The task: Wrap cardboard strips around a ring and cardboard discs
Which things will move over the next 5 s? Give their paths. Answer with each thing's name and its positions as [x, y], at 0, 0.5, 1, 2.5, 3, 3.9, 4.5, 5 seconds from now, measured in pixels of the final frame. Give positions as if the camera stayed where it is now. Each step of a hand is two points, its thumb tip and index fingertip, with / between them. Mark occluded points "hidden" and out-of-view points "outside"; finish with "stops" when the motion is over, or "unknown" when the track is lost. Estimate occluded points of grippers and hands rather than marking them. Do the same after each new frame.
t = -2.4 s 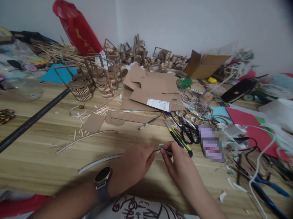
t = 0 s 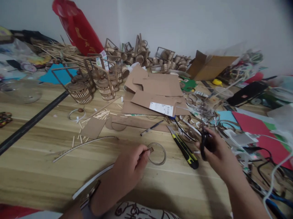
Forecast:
black scissors: [204, 140] [163, 179] [164, 177] [179, 149] [193, 148] [159, 176] [184, 136] [184, 143]
corrugated cardboard strip with tape: [95, 177] [93, 184] [95, 181] [121, 171] [154, 171] [153, 173] [146, 189] [157, 190]
left hand: [146, 151]/[147, 158] [149, 157]/[150, 165] [151, 157]/[152, 166] [138, 151]/[138, 159] [142, 140]/[137, 142] [150, 157]/[147, 160] [115, 141]/[125, 150] [116, 128]/[124, 150]
right hand: [195, 144]/[199, 130] [150, 187]/[152, 166] [154, 184]/[152, 172] [171, 150]/[169, 143] [186, 150]/[185, 135] [156, 180]/[153, 159] [188, 140]/[187, 132] [132, 162]/[132, 171]

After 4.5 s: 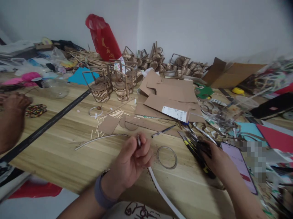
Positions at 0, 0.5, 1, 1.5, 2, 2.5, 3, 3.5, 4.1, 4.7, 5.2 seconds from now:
black scissors: [198, 144] [203, 147] stops
corrugated cardboard strip with tape: [158, 187] [167, 193] [175, 177] [172, 156] [191, 170] [191, 166] [194, 165] [187, 156] [176, 152] [173, 148] [174, 148]
left hand: [137, 135]/[143, 146] [133, 126]/[139, 147] [145, 142]/[143, 148] [143, 146]/[144, 158] [146, 149]/[150, 154] [150, 156]/[149, 159] [154, 157]/[151, 161] [152, 155]/[152, 161] [155, 161]/[158, 166] [156, 164]/[159, 169] [156, 164]/[158, 170]
right hand: [202, 149]/[201, 140] [144, 160]/[144, 169] [160, 161]/[160, 173] [203, 150]/[201, 149] [159, 156]/[154, 148] [159, 157]/[153, 153] [162, 158]/[155, 156] [158, 156]/[156, 161] [163, 159]/[160, 165] [164, 161]/[160, 165] [165, 162]/[162, 169]

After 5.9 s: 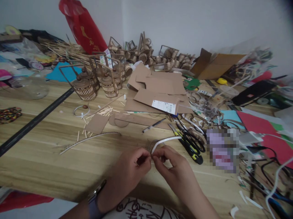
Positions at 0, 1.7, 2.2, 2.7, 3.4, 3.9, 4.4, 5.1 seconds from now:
corrugated cardboard strip with tape: [163, 141] [160, 160] [162, 161] [163, 167] [199, 185] [191, 171] [182, 164] [191, 162]
brown cardboard disc: [121, 121] [121, 121] [121, 121] [121, 121] [123, 121] [123, 125] [144, 149] [147, 128]
black and clear pen: [154, 125] [154, 125] [154, 125] [154, 125] [154, 125] [154, 125] [154, 125] [163, 122]
left hand: [148, 160]/[152, 164] [133, 155]/[128, 161] [135, 154]/[130, 159] [134, 156]/[132, 161] [124, 121]/[119, 118] [119, 124]/[119, 125] [140, 148]/[144, 148] [146, 126]/[145, 128]

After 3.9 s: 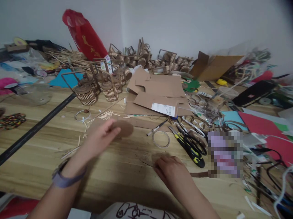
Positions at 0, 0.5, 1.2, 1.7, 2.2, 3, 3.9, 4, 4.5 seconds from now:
corrugated cardboard strip with tape: [192, 175] [183, 168] [192, 165] [192, 171] [188, 178] [219, 180] [191, 173] stops
brown cardboard disc: [122, 128] [144, 152] [147, 131] [142, 134] [141, 141] [141, 145] [146, 156] [147, 158] [148, 161]
black and clear pen: [157, 128] [157, 128] [162, 124] [148, 124] stops
left hand: [118, 128]/[118, 129] [140, 152]/[143, 151] [146, 129]/[145, 131] [139, 130]/[139, 131] [138, 140]/[137, 140] [138, 144]/[138, 143] [141, 157]/[146, 156] [141, 158]/[145, 157] [142, 161]/[147, 160]
right hand: [157, 165]/[158, 168] [153, 160]/[153, 163] [161, 155]/[160, 153] [158, 163]/[157, 164] [153, 167]/[155, 171] [179, 149]/[178, 151] [158, 165]/[160, 170] stops

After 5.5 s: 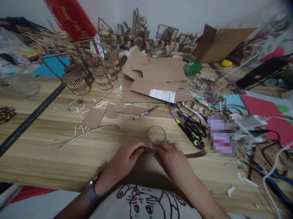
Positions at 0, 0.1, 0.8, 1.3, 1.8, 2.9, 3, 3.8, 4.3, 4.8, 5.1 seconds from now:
corrugated cardboard strip with tape: [186, 156] [188, 157] [193, 160] [185, 157] [185, 157] [184, 159] [183, 161] [183, 156] [183, 157] [188, 160] [170, 170]
brown cardboard disc: [147, 150] [148, 152] [149, 163] [146, 152] [146, 153] [148, 155] [149, 156] [147, 152] [148, 151] [152, 149] [156, 143]
left hand: [141, 149]/[147, 150] [141, 152]/[148, 153] [138, 164]/[148, 162] [138, 151]/[144, 152] [140, 152]/[145, 153] [141, 154]/[147, 154] [140, 154]/[147, 154] [137, 152]/[140, 152] [137, 152]/[139, 152] [139, 151]/[141, 146] [149, 148]/[149, 141]
right hand: [158, 152]/[157, 156] [159, 151]/[158, 156] [161, 150]/[158, 155] [156, 153]/[157, 158] [156, 153]/[157, 158] [155, 157]/[151, 151] [154, 159]/[148, 145] [155, 153]/[151, 154] [156, 153]/[151, 154] [157, 150]/[154, 152] [158, 147]/[154, 147]

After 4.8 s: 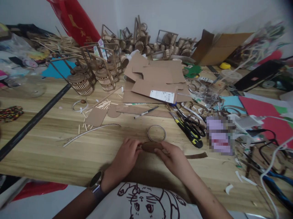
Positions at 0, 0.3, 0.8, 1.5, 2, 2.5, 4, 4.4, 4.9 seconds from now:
corrugated cardboard strip with tape: [186, 157] [169, 166] [177, 146] [173, 140] [178, 140] [172, 140] [177, 147] [174, 144] [179, 153]
brown cardboard disc: [152, 147] [156, 140] [144, 129] [143, 130] [147, 133] [149, 136] [155, 144] [157, 146] [163, 147]
left hand: [139, 149]/[142, 145] [149, 144]/[149, 139] [144, 128]/[143, 126] [142, 128]/[145, 129] [144, 132]/[148, 130] [146, 135]/[148, 135] [149, 144]/[153, 145] [152, 146]/[157, 144] [149, 143]/[151, 140]
right hand: [156, 148]/[154, 150] [157, 144]/[154, 145] [156, 152]/[156, 156] [158, 141]/[160, 141] [159, 141]/[160, 142] [159, 142]/[160, 142] [159, 149]/[161, 157] [156, 152]/[157, 139] [160, 145]/[162, 146]

